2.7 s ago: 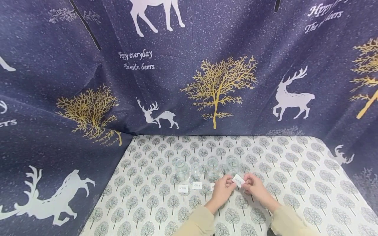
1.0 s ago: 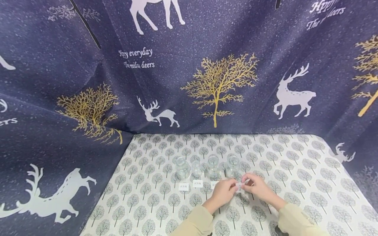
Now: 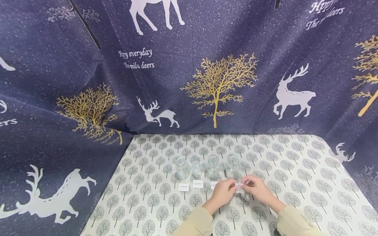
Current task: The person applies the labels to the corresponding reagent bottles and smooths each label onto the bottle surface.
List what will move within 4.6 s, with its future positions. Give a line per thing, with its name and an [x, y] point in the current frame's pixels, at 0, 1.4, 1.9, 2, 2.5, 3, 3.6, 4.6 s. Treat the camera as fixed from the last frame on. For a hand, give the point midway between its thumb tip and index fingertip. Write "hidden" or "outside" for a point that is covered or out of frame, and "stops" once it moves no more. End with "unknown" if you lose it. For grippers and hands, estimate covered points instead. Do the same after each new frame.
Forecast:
white printed label: [239, 186] [241, 191] [241, 190] [241, 190] [248, 186] [254, 187] [252, 188] [239, 180]
left hand: [238, 188] [239, 184] [240, 189] [240, 189] [239, 187] [237, 187] [231, 186] [235, 181]
right hand: [241, 187] [240, 188] [241, 188] [241, 188] [251, 187] [255, 183] [251, 185] [242, 182]

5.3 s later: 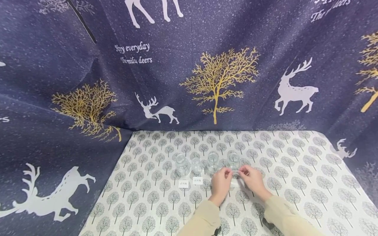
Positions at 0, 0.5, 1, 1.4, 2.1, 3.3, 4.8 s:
left hand: [232, 172] [231, 171] [230, 165] stops
right hand: [239, 172] [239, 171] [237, 164] [237, 164] [240, 164] stops

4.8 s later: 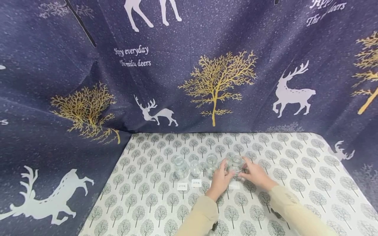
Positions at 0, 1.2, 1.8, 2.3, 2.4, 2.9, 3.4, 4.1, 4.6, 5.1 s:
left hand: [230, 165] [212, 183] [211, 185] [211, 186] [211, 186] [211, 182] [213, 181] stops
right hand: [239, 166] [216, 180] [215, 184] [216, 185] [216, 185] [218, 182] [218, 183] [216, 179] [215, 182] [217, 183]

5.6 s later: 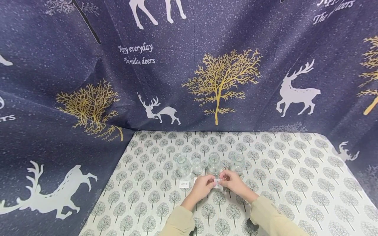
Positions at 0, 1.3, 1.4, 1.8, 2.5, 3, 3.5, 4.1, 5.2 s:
white printed label: [218, 182] [220, 187] [220, 187] [221, 187] [224, 183] [229, 183] [228, 184] [225, 182] [216, 173]
left hand: [216, 182] [217, 179] [217, 179] [218, 179] [220, 182] [217, 181] [215, 182] [222, 182] [213, 174]
right hand: [220, 183] [218, 183] [218, 183] [218, 183] [225, 181] [228, 178] [227, 180] [222, 180] [219, 173]

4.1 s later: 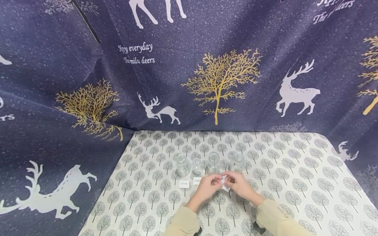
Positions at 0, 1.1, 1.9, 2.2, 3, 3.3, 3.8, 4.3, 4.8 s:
white printed label: [225, 182] [216, 173] stops
left hand: [222, 182] [213, 173] [212, 171] [209, 168] [210, 164] stops
right hand: [222, 180] [219, 173] [218, 172] [219, 167] stops

